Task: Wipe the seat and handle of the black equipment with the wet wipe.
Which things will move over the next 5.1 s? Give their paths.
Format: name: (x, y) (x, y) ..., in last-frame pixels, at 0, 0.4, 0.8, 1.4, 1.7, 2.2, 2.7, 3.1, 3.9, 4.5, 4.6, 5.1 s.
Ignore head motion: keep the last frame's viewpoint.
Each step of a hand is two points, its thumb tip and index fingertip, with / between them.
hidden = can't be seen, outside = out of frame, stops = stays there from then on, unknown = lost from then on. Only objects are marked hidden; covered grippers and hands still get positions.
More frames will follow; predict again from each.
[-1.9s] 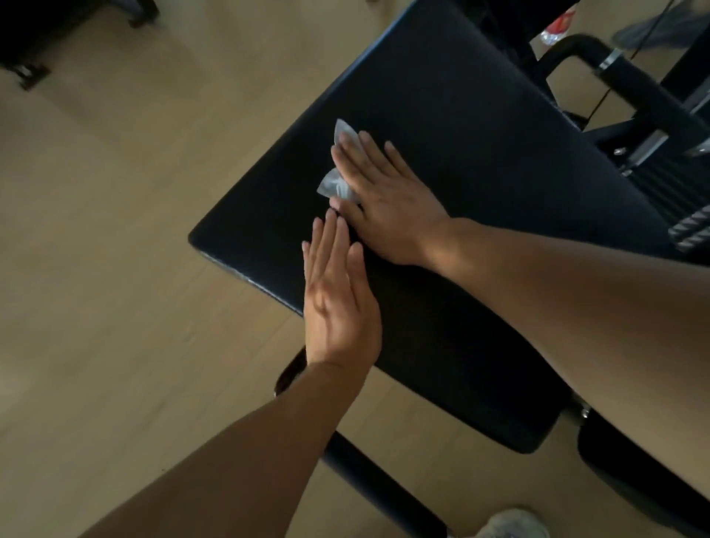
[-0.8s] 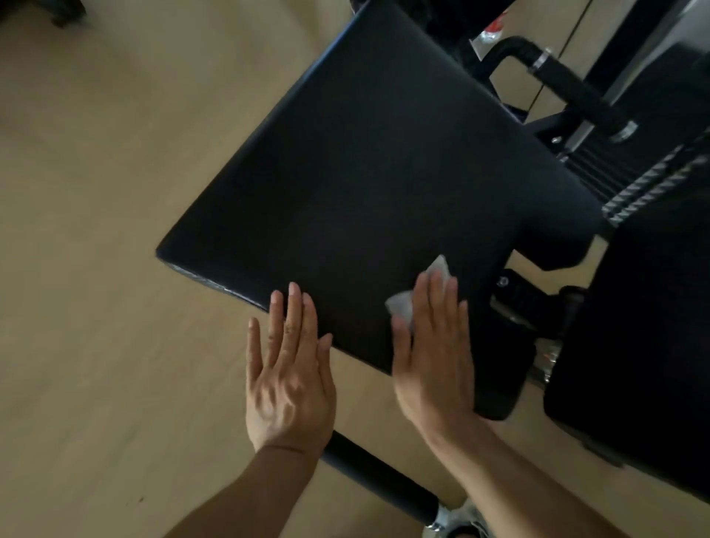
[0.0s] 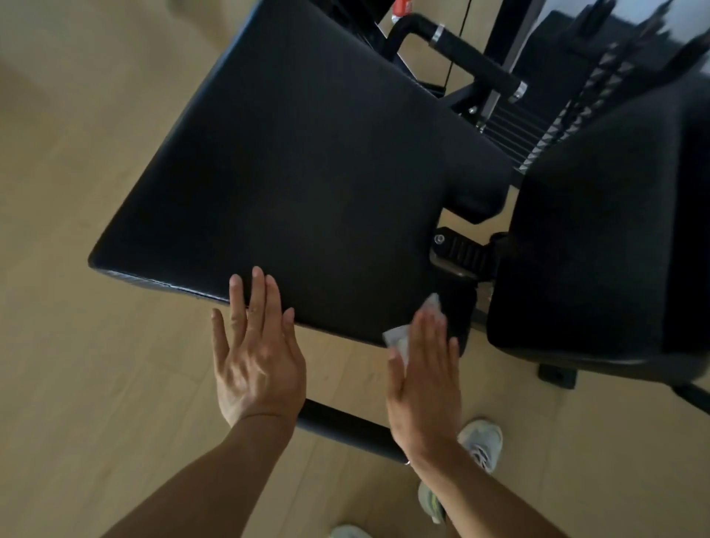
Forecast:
white wet wipe: (410, 332) (349, 271) (429, 271) (414, 207) (257, 290) (393, 419) (325, 432) (283, 406) (334, 422) (309, 415) (309, 415) (300, 417)
crumpled white wet wipe: hidden hidden hidden hidden hidden (296, 517) outside (253, 470) hidden hidden hidden hidden
left hand: (283, 313)/(264, 280) (280, 312)/(264, 280) (281, 313)/(265, 281) (280, 309)/(267, 278) (228, 315)/(201, 291) (249, 485)/(274, 454) (256, 528)/(293, 511) (207, 438)/(240, 436) (290, 344)/(290, 369) (323, 354)/(317, 357) (317, 350)/(319, 347) (278, 321)/(291, 325)
right hand: (399, 351)/(423, 317) (334, 286)/(364, 247) (412, 274)/(450, 258) (395, 217)/(431, 195) (273, 319)/(257, 269) (399, 432)/(393, 409) (320, 440)/(332, 400) (274, 419)/(288, 354) (317, 434)/(332, 413) (293, 430)/(300, 391) (296, 431)/(298, 382) (285, 423)/(291, 371)

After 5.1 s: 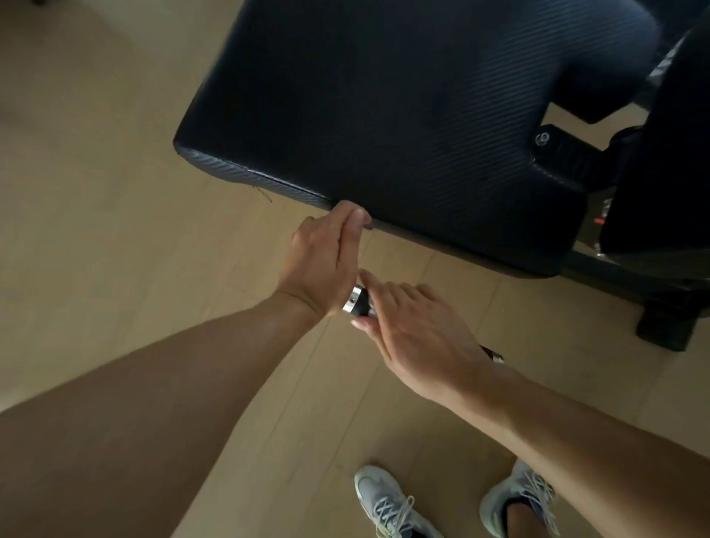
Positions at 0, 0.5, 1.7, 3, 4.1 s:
white wet wipe: (372, 312) hidden (417, 334) outside outside
left hand: (352, 208)/(364, 221) (347, 207)/(358, 225) (352, 207)/(361, 229) outside outside
right hand: (357, 312)/(362, 270) (357, 319)/(368, 258) (408, 335)/(423, 328) outside outside

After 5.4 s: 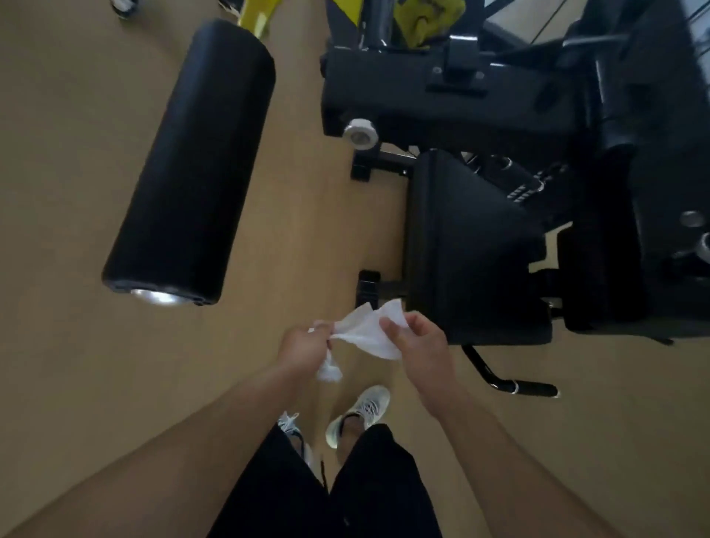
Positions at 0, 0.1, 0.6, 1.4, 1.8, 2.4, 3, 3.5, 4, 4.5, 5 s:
white wet wipe: (374, 328) (398, 316) (424, 283) (423, 241) (410, 240) (423, 180) (421, 249) (419, 231) (419, 191) (410, 241) (419, 268)
crumpled white wet wipe: (328, 367) (339, 354) (361, 312) (373, 255) (375, 244) (367, 228) (374, 225) (373, 240) (364, 236) (368, 236) (373, 244)
left hand: (328, 323)/(332, 345) (347, 308)/(348, 327) (396, 284)/(393, 281) (387, 257)/(390, 251) (383, 242)/(390, 241) (387, 236)/(378, 228) (386, 223)/(393, 204) (382, 238)/(388, 215) (375, 234)/(381, 214) (378, 234)/(385, 213) (384, 242)/(393, 223)
right hand: (383, 316)/(385, 331) (415, 295)/(413, 314) (401, 296)/(402, 299) (415, 244)/(433, 214) (404, 245)/(408, 213) (414, 187)/(427, 152) (415, 247)/(440, 221) (415, 232)/(434, 203) (413, 204)/(415, 170) (403, 247)/(405, 213) (413, 269)/(437, 242)

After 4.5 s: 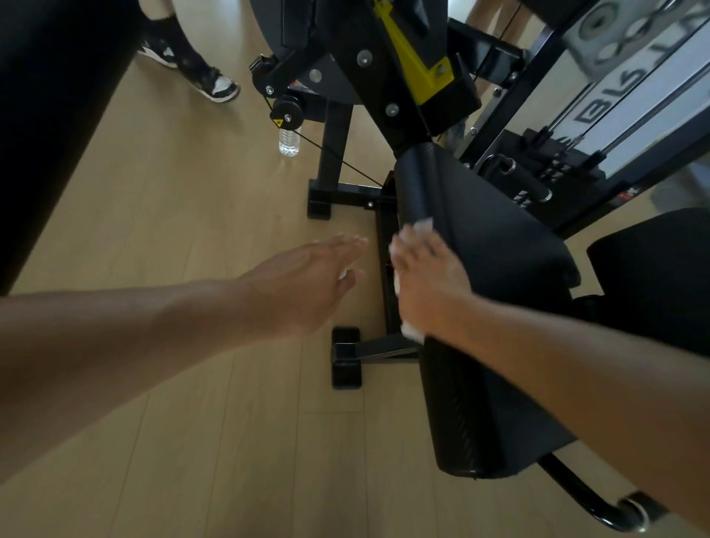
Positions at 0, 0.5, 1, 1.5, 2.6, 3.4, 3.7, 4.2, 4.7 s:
white wet wipe: (408, 277) (438, 321) (418, 255) (409, 198) (475, 444) hidden outside outside outside
crumpled white wet wipe: (343, 274) (356, 287) (352, 300) hidden outside hidden hidden hidden hidden
left hand: (364, 267)/(370, 231) (378, 281)/(386, 245) (374, 296)/(385, 259) (366, 269)/(380, 232) outside/(348, 524) unknown
right hand: (399, 289)/(395, 235) (428, 324)/(461, 271) (408, 261)/(425, 204) (402, 214)/(401, 163) (485, 454)/(508, 399) unknown

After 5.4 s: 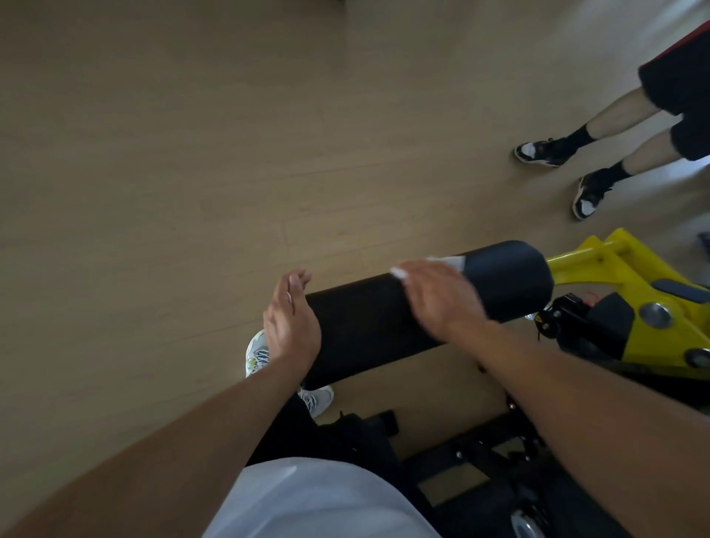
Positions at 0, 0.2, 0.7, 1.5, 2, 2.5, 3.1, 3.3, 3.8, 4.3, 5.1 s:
white wet wipe: (435, 266) (451, 264) (477, 255) (352, 294) (376, 281) (493, 250) (432, 262) (522, 249) (401, 271) (503, 261) (436, 269)
crumpled white wet wipe: hidden hidden hidden hidden (305, 286) (298, 300) (296, 289) (295, 289) (288, 283) (299, 286) (297, 291)
left hand: (288, 278)/(306, 274) (287, 278)/(303, 273) (308, 278)/(318, 269) (293, 262)/(308, 266) (289, 268)/(311, 273) (280, 285)/(307, 284) (290, 291)/(308, 287) (288, 294)/(306, 287) (273, 268)/(298, 270) (280, 275)/(306, 276) (280, 283)/(308, 283)
right hand: (409, 275)/(402, 266) (421, 263)/(417, 267) (458, 260)/(449, 251) (333, 322)/(324, 292) (355, 294)/(350, 283) (491, 250)/(487, 244) (425, 272)/(415, 264) (507, 253)/(508, 244) (388, 286)/(381, 275) (481, 260)/(491, 246) (419, 278)/(420, 263)

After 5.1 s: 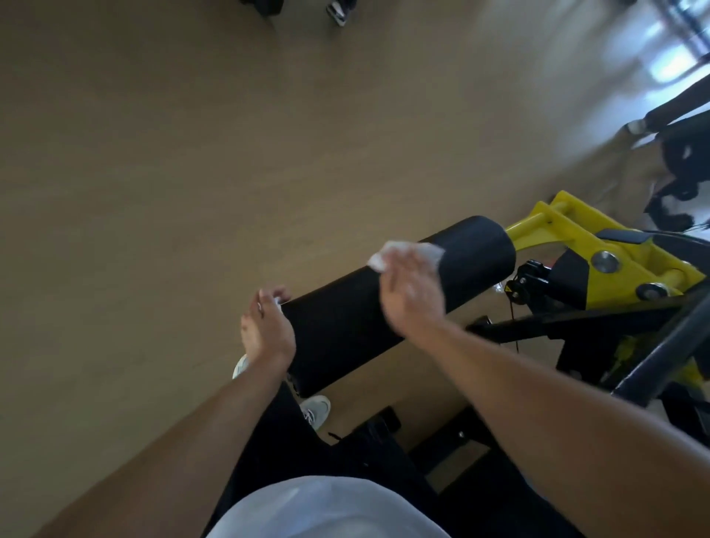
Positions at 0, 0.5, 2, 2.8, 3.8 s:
white wet wipe: (407, 254) (333, 296) (318, 301) (332, 286) (446, 240)
right hand: (393, 265)/(392, 252) (335, 301)/(334, 283) (308, 333)/(288, 307) (319, 293)/(314, 292) (457, 227)/(455, 229)

